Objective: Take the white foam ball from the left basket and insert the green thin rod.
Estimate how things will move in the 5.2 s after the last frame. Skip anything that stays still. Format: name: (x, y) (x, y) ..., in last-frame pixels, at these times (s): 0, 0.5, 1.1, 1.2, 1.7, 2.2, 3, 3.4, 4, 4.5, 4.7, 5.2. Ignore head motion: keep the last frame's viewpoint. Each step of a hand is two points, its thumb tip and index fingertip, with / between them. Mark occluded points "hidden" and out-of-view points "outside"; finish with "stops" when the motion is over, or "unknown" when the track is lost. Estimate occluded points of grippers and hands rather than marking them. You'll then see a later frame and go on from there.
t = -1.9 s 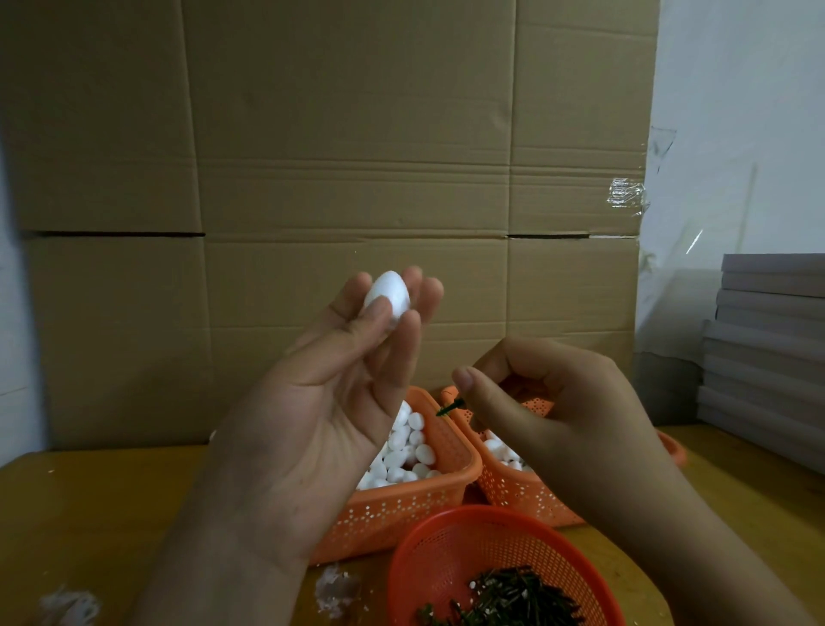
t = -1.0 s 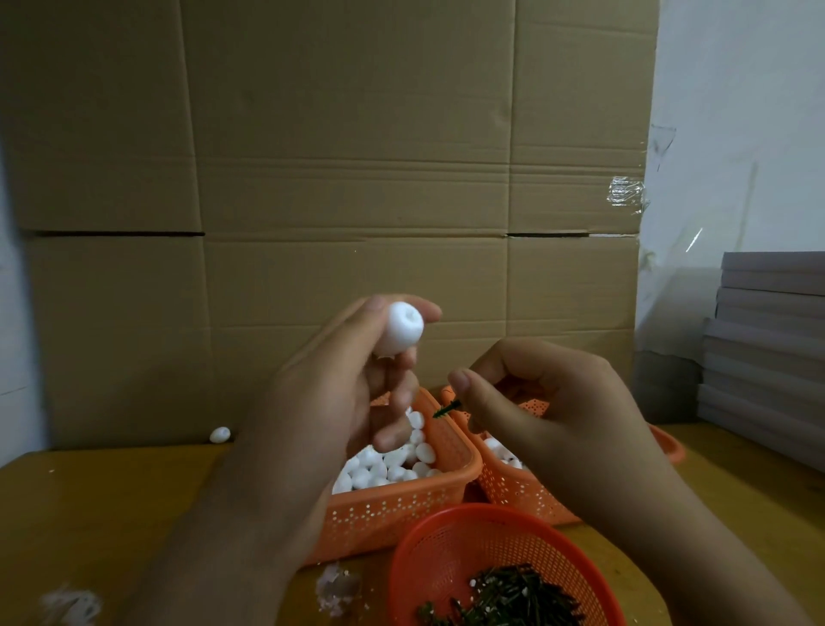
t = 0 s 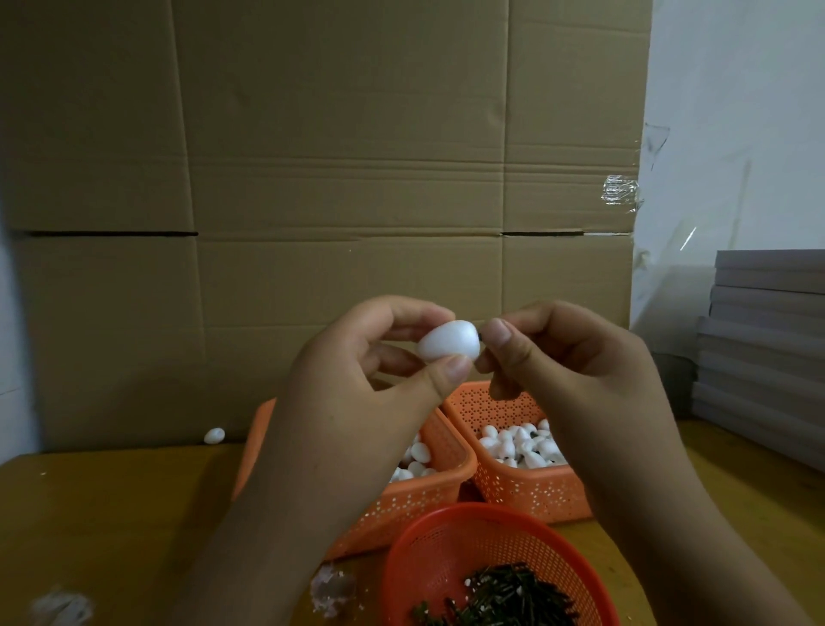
white foam ball: (450, 342) (437, 328) (439, 335) (441, 337) (476, 328) (460, 357) (457, 338) (458, 363) (449, 338) (443, 346) (435, 340) (438, 347)
thin green rod: (482, 339) (473, 332) (475, 336) (477, 339) (510, 328) (499, 353) (487, 353) (481, 353) (439, 326) (453, 335) (459, 338) (471, 346)
left hand: (474, 363)/(463, 321) (460, 343)/(454, 301) (458, 354)/(456, 314) (459, 359)/(457, 315) (448, 354)/(434, 275) (483, 386)/(489, 327) (397, 295)/(434, 286) (484, 377)/(486, 332) (454, 369)/(465, 314) (474, 365)/(462, 333) (458, 361)/(457, 317) (451, 372)/(454, 331)
right hand: (493, 330)/(479, 341) (492, 332)/(466, 335) (495, 345)/(473, 346) (494, 347)/(475, 348) (513, 316)/(500, 359) (506, 311)/(515, 410) (499, 333)/(477, 351) (484, 326)/(492, 385) (475, 343)/(433, 328) (444, 350)/(443, 325) (474, 342)/(454, 309) (482, 344)/(468, 341)

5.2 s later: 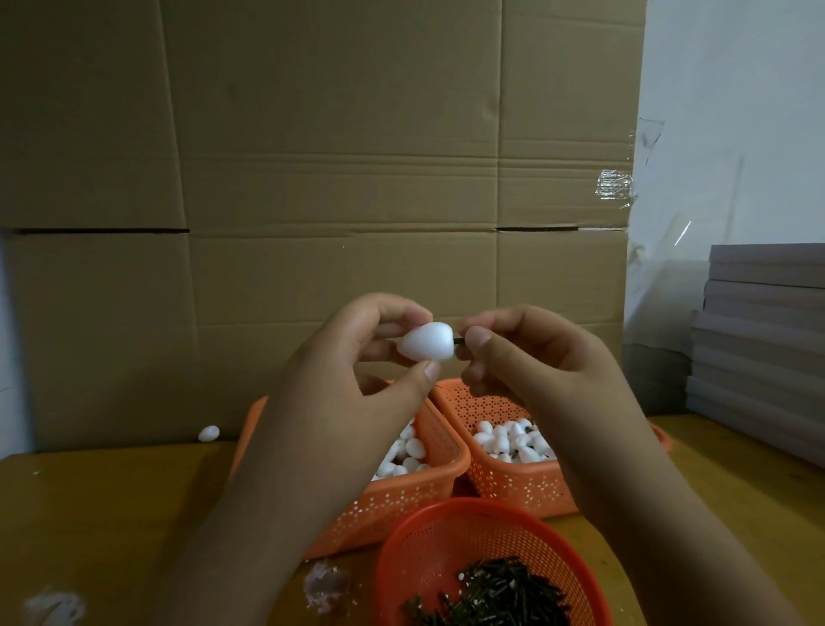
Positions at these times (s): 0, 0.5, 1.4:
white foam ball: (427, 342) (514, 411) hidden
thin green rod: (460, 341) (524, 408) hidden
left hand: (440, 367)/(442, 326) (377, 321)/(387, 306) (187, 260)/(204, 245)
right hand: (471, 339)/(458, 335) (528, 402)/(517, 381) (282, 472)/(292, 457)

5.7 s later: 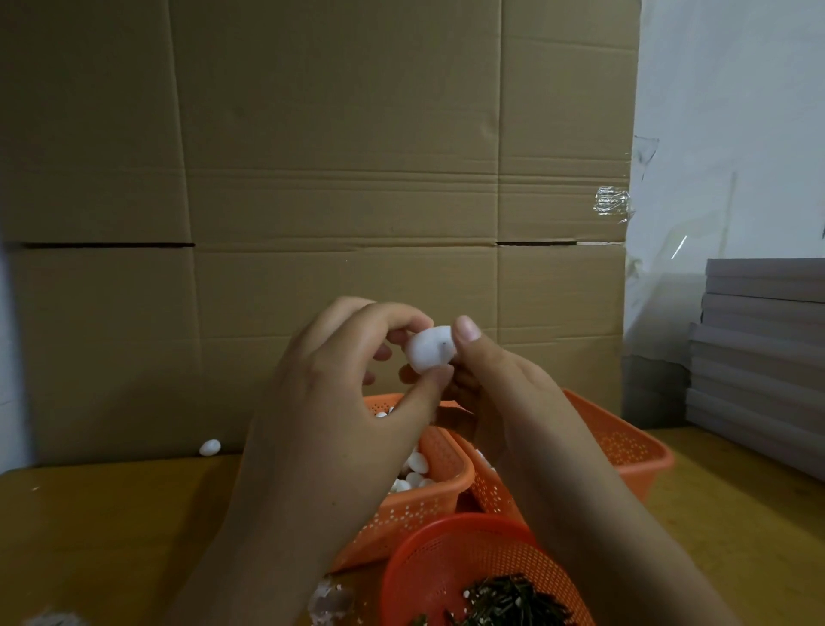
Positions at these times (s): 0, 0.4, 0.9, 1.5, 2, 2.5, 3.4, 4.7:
white foam ball: (432, 348) (413, 345) (402, 344) hidden hidden hidden (414, 369) (402, 352)
left hand: (451, 369)/(447, 334) (447, 364)/(441, 318) (435, 361)/(425, 304) unknown
right hand: (442, 326)/(402, 351) (425, 359)/(395, 363) (431, 480)/(424, 499) unknown

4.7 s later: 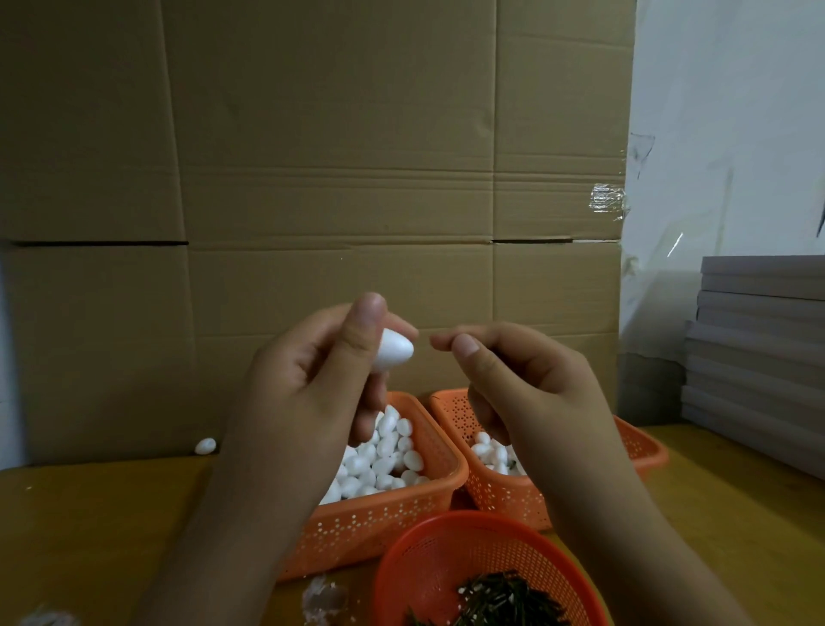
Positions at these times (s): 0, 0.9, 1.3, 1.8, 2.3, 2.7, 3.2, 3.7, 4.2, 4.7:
white foam ball: (389, 350) (430, 379) (398, 345) (404, 344) (415, 341) (416, 337) (414, 344) (411, 348) (414, 339) (411, 335)
thin green rod: hidden hidden (480, 323) (464, 332) (456, 329) (452, 328) (447, 335) (446, 345) (454, 337) (436, 338)
left hand: (382, 290)/(421, 336) (456, 376)/(482, 376) (390, 336)/(420, 327) (392, 344)/(419, 320) (401, 339)/(430, 318) (397, 331)/(433, 317) (395, 333)/(428, 325) (393, 334)/(424, 332) (395, 325)/(417, 316) (398, 317)/(418, 309)
right hand: (458, 341)/(432, 343) (457, 346)/(427, 340) (481, 330)/(444, 306) (474, 338)/(457, 330) (470, 346)/(451, 334) (464, 346)/(450, 334) (449, 351)/(436, 339) (447, 364)/(435, 355) (441, 348)/(425, 344) (450, 352)/(431, 353)

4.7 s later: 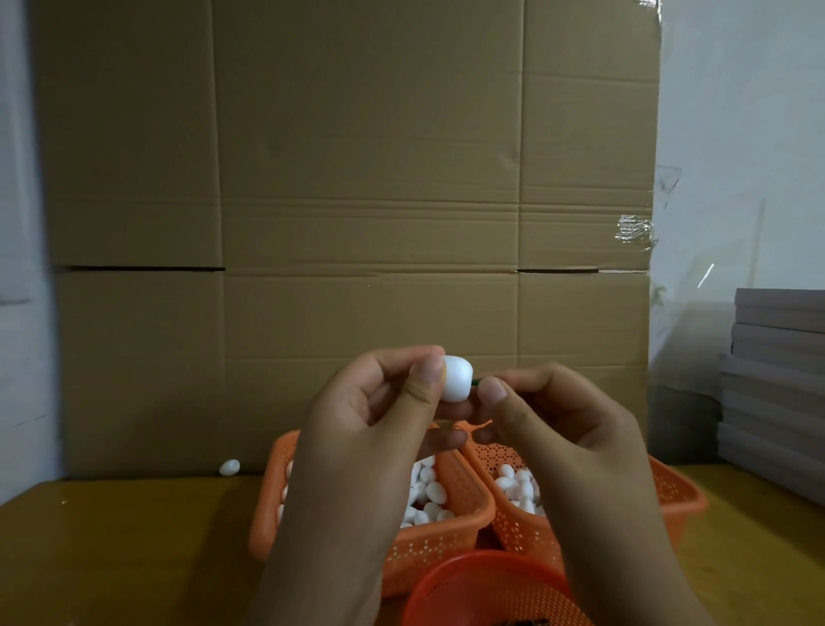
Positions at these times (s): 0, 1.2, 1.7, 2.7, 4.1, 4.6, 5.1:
white foam ball: (452, 378) (453, 375) (489, 341) (441, 369) (470, 379) (552, 432) hidden
thin green rod: (477, 382) (475, 397) (491, 375) (447, 409) (438, 379) hidden hidden
left hand: (442, 362)/(458, 352) (436, 389)/(446, 348) (468, 393)/(484, 373) (455, 371)/(459, 356) (426, 379)/(441, 380) (380, 357)/(394, 343) (346, 344)/(370, 334)
right hand: (492, 398)/(471, 396) (493, 409)/(468, 409) (472, 375)/(487, 399) (442, 401)/(425, 432) (483, 384)/(460, 366) (547, 438)/(545, 414) (434, 470)/(427, 483)

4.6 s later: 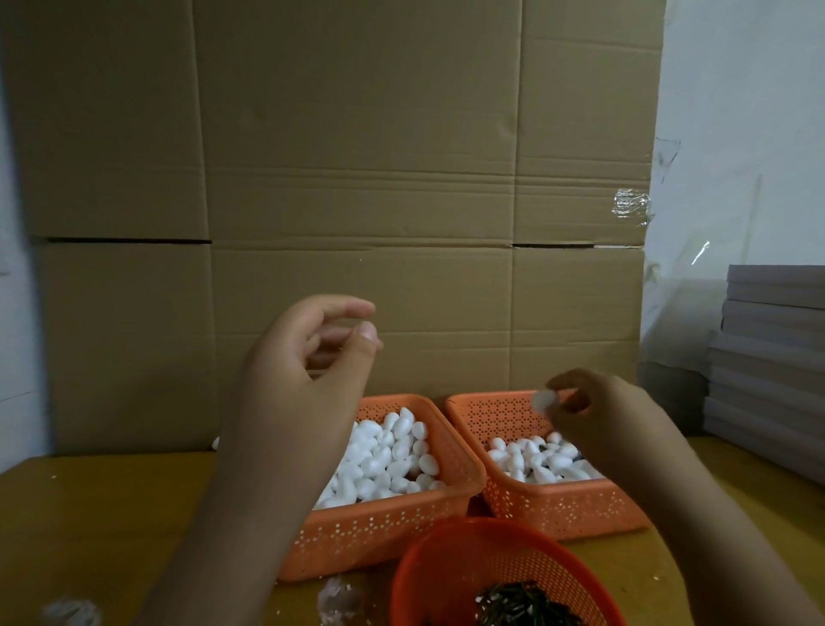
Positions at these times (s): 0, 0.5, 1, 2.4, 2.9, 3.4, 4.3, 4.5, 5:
white foam ball: hidden hidden hidden hidden hidden (419, 343) (392, 343) (417, 354) (439, 382)
left hand: (371, 322)/(385, 307) (335, 307)/(359, 296) (329, 303)/(359, 296) unknown
right hand: (539, 408)/(537, 386) (426, 440)/(419, 453) (371, 496)/(390, 460) unknown

